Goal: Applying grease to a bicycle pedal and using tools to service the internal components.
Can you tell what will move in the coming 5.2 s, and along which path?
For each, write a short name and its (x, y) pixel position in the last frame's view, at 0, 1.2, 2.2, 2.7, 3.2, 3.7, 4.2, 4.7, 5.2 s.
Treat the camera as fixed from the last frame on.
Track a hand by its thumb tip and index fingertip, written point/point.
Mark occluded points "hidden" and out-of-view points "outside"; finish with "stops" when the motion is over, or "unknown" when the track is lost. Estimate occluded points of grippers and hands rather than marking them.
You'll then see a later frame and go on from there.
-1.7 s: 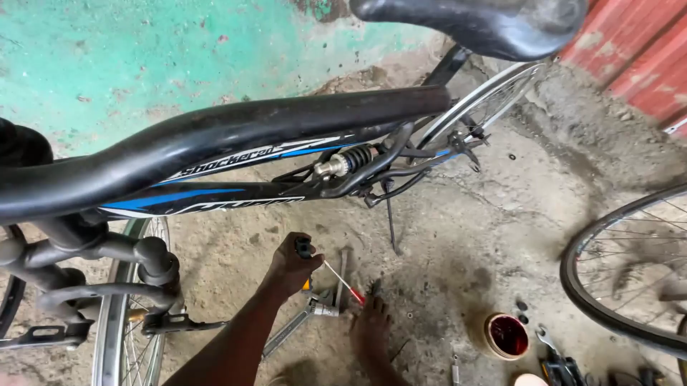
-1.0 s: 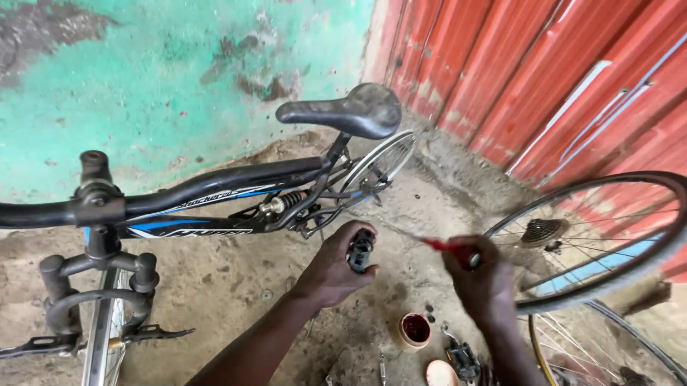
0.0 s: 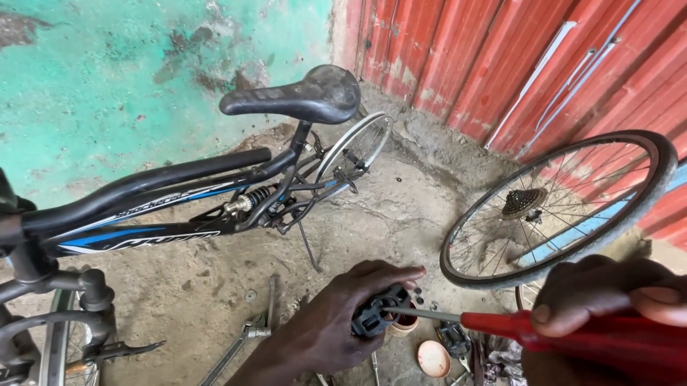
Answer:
black bicycle pedal with orange reflectors: (379, 312) (386, 347) (389, 332) (389, 332) (401, 332) (374, 299) (375, 306) (370, 310) (361, 309)
red-handled screwdriver: (521, 326) (499, 352) (461, 321) (468, 309) (467, 267) (393, 200) (428, 234) (425, 267) (423, 269)
left hand: (378, 330)/(422, 276) (391, 368)/(439, 331) (386, 354)/(417, 322) (398, 350)/(417, 332) (417, 321)/(427, 328) (376, 273)/(394, 283) (393, 322)/(399, 303) (392, 330)/(390, 312) (391, 306)/(404, 287)
right hand: (548, 360)/(651, 284) (556, 375)/(553, 316) (519, 339)/(516, 293) (524, 310)/(516, 271) (503, 238)/(492, 198) (423, 228)/(417, 193) (411, 251)/(390, 232) (399, 287)/(376, 272) (396, 289)/(377, 273)

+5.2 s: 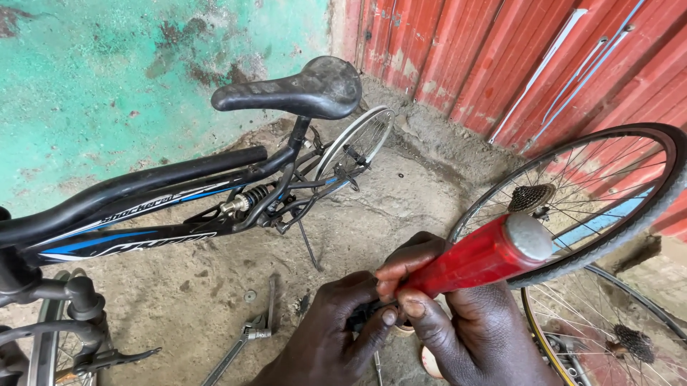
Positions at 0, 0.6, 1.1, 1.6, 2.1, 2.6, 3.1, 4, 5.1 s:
black bicycle pedal with orange reflectors: (365, 317) (363, 318) (362, 314) (370, 317) (357, 316) (332, 252) (351, 254) (349, 259) (343, 256)
red-handled screwdriver: (435, 277) (432, 280) (434, 262) (442, 285) (427, 258) (240, 148) (276, 145) (268, 150) (241, 152)
left hand: (398, 315)/(412, 293) (399, 311)/(413, 289) (394, 307)/(399, 293) (397, 323)/(396, 297) (386, 300)/(403, 297) (305, 224)/(332, 215) (322, 227)/(349, 217) (317, 229)/(347, 219) (301, 225)/(337, 215)
right hand: (405, 299)/(384, 280) (395, 303)/(377, 282) (403, 285)/(384, 263) (402, 302)/(385, 275) (402, 286)/(388, 238) (372, 292)/(354, 284) (361, 289)/(350, 265) (372, 283)/(351, 269) (365, 284)/(349, 269)

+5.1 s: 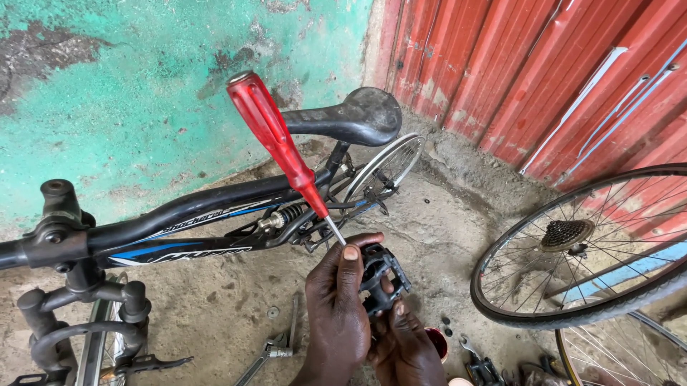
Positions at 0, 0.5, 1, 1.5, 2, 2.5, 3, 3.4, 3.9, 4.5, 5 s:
black bicycle pedal with orange reflectors: (382, 279) (385, 279) (386, 280) (393, 285) (380, 279) (392, 293) (474, 288) (438, 290) (417, 270) (436, 283) (429, 279)
red-handled screwdriver: (301, 178) (317, 178) (310, 178) (327, 176) (286, 174) (332, 165) (396, 307) (387, 309) (375, 313) (361, 317) (361, 317)
left hand: (352, 248)/(384, 240) (355, 249)/(387, 238) (357, 249)/(387, 243) (366, 252)/(396, 250) (347, 245)/(378, 241) (365, 252)/(388, 248) (389, 347)/(401, 354) (397, 290)/(401, 310) (419, 284)/(431, 273) (438, 314)/(442, 292) (428, 306)/(433, 286)
right hand: (399, 307)/(383, 291) (407, 301)/(388, 289) (404, 307)/(385, 293) (404, 304)/(397, 304) (403, 305)/(384, 302) (406, 300)/(388, 291) (496, 288)/(478, 283) (476, 294)/(447, 280) (447, 306)/(431, 304) (451, 313)/(432, 308) (440, 312)/(428, 305)

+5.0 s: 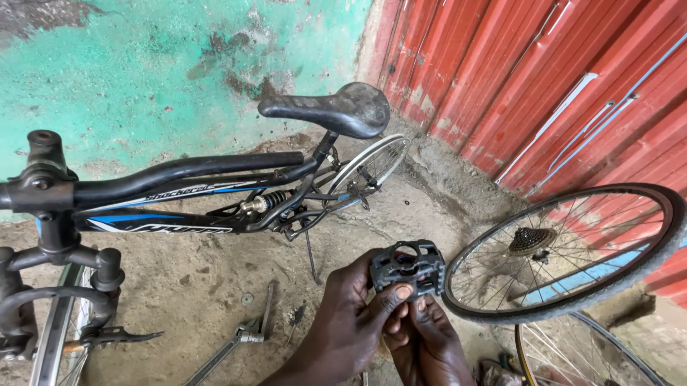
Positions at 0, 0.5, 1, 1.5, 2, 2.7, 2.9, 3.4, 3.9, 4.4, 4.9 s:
black bicycle pedal with orange reflectors: (409, 270) (385, 257) (368, 300) (303, 319) (287, 373) (286, 382) (285, 383) (281, 383) (291, 369) (321, 312) (370, 299)
left hand: (407, 291)/(413, 273) (387, 281)/(384, 260) (370, 310)/(362, 288) (303, 323)/(297, 316) (282, 370)/(283, 372) (280, 379)/(281, 380) (280, 379)/(280, 382) (277, 379)/(276, 384) (287, 371)/(287, 371) (325, 311)/(310, 311) (371, 288)/(356, 287)
right hand: (417, 304)/(406, 297) (399, 321)/(385, 309) (388, 310)/(389, 291) (393, 352)/(390, 345) (372, 350)/(374, 347) (376, 347)/(371, 341) (371, 333)/(367, 334) (338, 319)/(337, 312) (343, 321)/(342, 321) (404, 290)/(399, 296) (419, 285)/(413, 269)

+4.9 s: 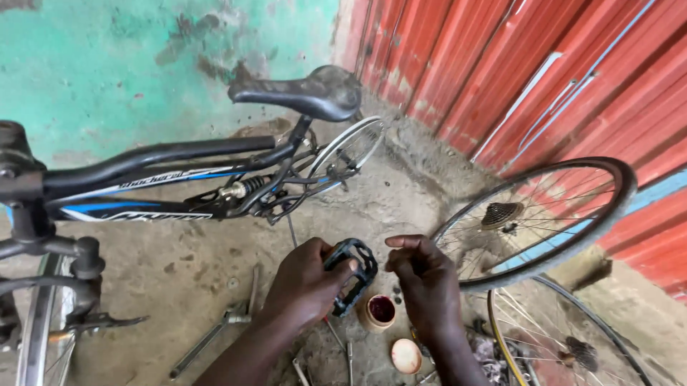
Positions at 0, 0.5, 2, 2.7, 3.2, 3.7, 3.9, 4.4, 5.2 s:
black bicycle pedal with orange reflectors: (350, 276) (345, 271) (354, 260) (355, 253) (354, 251) (358, 254) (358, 252) (355, 244) (375, 251)
left hand: (351, 265)/(336, 265) (349, 266)/(325, 268) (357, 280)/(345, 257) (345, 275)/(344, 249) (345, 269)/(342, 247) (354, 274)/(346, 250) (350, 274)/(345, 250) (358, 262)/(348, 241) (379, 270)/(371, 243)
right hand: (396, 259)/(390, 244) (388, 272)/(372, 252) (376, 289)/(365, 258) (370, 296)/(365, 262) (364, 302)/(362, 259) (366, 299)/(368, 253) (360, 297)/(366, 252) (384, 288)/(380, 262) (401, 286)/(411, 275)

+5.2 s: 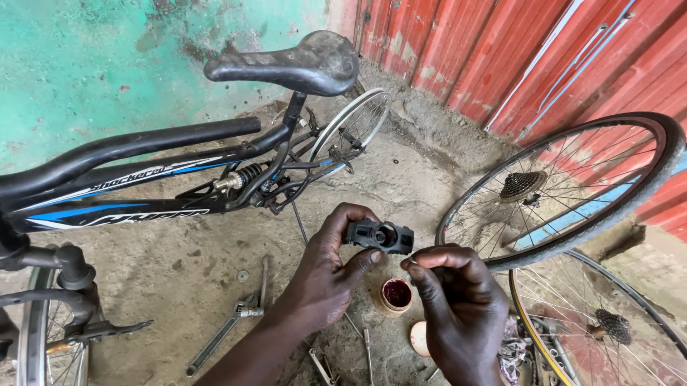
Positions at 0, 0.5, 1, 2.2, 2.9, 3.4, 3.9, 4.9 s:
black bicycle pedal with orange reflectors: (379, 236) (361, 256) (353, 297) (339, 257) (360, 254) (364, 259) (373, 264) (374, 268)
small metal nut: (411, 259) (423, 243) (401, 251) (378, 264) (395, 259) hidden hidden hidden
left hand: (384, 257)/(375, 227) (339, 242)/(362, 226) (338, 220)/(373, 254) (299, 201)/(347, 220) (350, 219)/(386, 229) (358, 236)/(399, 236) (370, 277)/(405, 241) (379, 295)/(407, 237)
right hand: (410, 275)/(422, 263) (428, 258)/(431, 243) (403, 264)/(404, 245) (384, 274)/(384, 262) (390, 281)/(400, 256) (389, 268)/(396, 266) (387, 282)/(393, 283) (380, 300)/(383, 289)

